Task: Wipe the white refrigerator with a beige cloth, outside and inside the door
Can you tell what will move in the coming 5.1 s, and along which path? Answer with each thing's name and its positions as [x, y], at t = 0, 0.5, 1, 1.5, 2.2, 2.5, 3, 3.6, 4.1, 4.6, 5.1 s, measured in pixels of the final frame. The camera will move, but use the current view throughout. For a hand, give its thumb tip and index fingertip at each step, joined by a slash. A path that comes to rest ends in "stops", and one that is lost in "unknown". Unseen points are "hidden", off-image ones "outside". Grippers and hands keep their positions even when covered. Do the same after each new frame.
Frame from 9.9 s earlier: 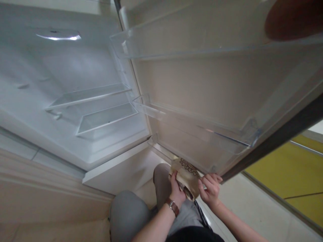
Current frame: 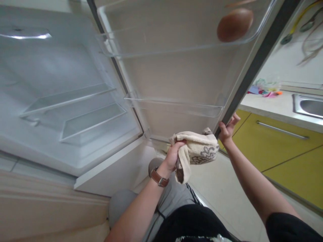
beige patterned cloth: [195, 151] [188, 158] [209, 172] [219, 152] [212, 151] [209, 159] [169, 174] [169, 171] [167, 166] [173, 170] [171, 166]
left hand: [186, 141]/[189, 143] [178, 145]/[188, 147] [192, 154]/[191, 155] [174, 143]/[176, 142] [173, 144]/[176, 143] [178, 155]/[181, 159] [152, 160]/[166, 159] [159, 163]/[168, 158] [164, 165]/[169, 162] [162, 167]/[168, 162] [143, 165]/[154, 153]

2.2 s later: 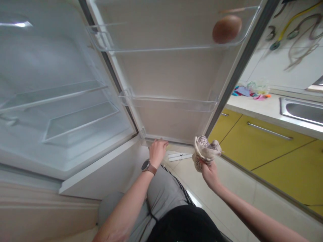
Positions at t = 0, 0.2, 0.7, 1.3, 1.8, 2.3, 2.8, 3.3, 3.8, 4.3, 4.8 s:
beige patterned cloth: [205, 152] [202, 160] [161, 176] [161, 173] [160, 167] [166, 171] [163, 168] [160, 167] [160, 169] [161, 170] [158, 165]
left hand: [166, 145]/[170, 144] [171, 156]/[174, 160] [144, 162]/[159, 161] [151, 165]/[161, 159] [157, 167]/[162, 164] [154, 169]/[161, 164] [134, 167]/[146, 154] [132, 164]/[144, 153] [147, 160]/[156, 153] [149, 165]/[158, 156] [147, 158]/[158, 153]
right hand: [200, 159]/[197, 158] [195, 177]/[189, 174] [176, 180]/[168, 173] [172, 184]/[166, 176] [163, 180]/[165, 169] [176, 161]/[179, 146] [186, 151]/[189, 140] [183, 150]/[188, 142] [165, 157]/[165, 154] [169, 159]/[165, 160] [166, 189]/[162, 188]

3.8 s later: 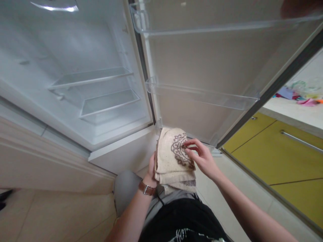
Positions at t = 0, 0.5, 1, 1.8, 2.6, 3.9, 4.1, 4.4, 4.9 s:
beige patterned cloth: [175, 159] [175, 160] [173, 155] [182, 165] [139, 120] [210, 135] [205, 140] [201, 145] [173, 125]
white refrigerator door: [206, 62] [206, 62] [206, 62] [206, 62] hidden [204, 71] stops
left hand: [163, 149]/[171, 144] [164, 154]/[173, 147] [162, 147]/[173, 145] [182, 162]/[179, 152] [137, 119]/[134, 117] [221, 146]/[231, 139] [206, 153]/[212, 152] [197, 152]/[199, 154] [169, 131]/[172, 128]
right hand: [183, 148]/[183, 145] [186, 152]/[181, 151] [180, 179]/[176, 177] [185, 159]/[185, 154] unknown

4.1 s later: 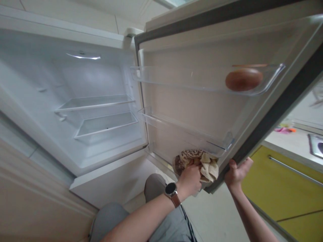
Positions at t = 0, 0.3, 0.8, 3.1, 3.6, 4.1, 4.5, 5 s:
beige patterned cloth: [199, 165] [195, 171] [169, 148] hidden [191, 172] [176, 162] [190, 172] [179, 165]
left hand: [200, 180]/[207, 179] [192, 179]/[194, 181] [164, 154]/[168, 152] unknown

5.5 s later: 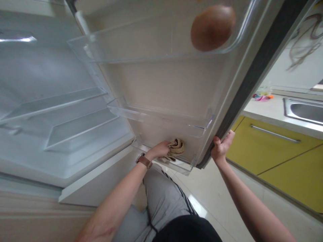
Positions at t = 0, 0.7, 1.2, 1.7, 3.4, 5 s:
beige patterned cloth: [174, 149] [188, 158] [190, 156] [192, 161] outside [210, 147]
white refrigerator door: [164, 87] [170, 88] [173, 91] [173, 87] [165, 95] [168, 93]
left hand: [171, 152]/[176, 151] [182, 164]/[186, 165] [185, 164]/[188, 162] [185, 163]/[184, 153] [168, 150]/[169, 150] [169, 150]/[170, 152]
right hand: [215, 137]/[222, 130] [215, 137]/[222, 131] [216, 136]/[223, 129] [217, 125]/[220, 121] outside [205, 150]/[205, 147]

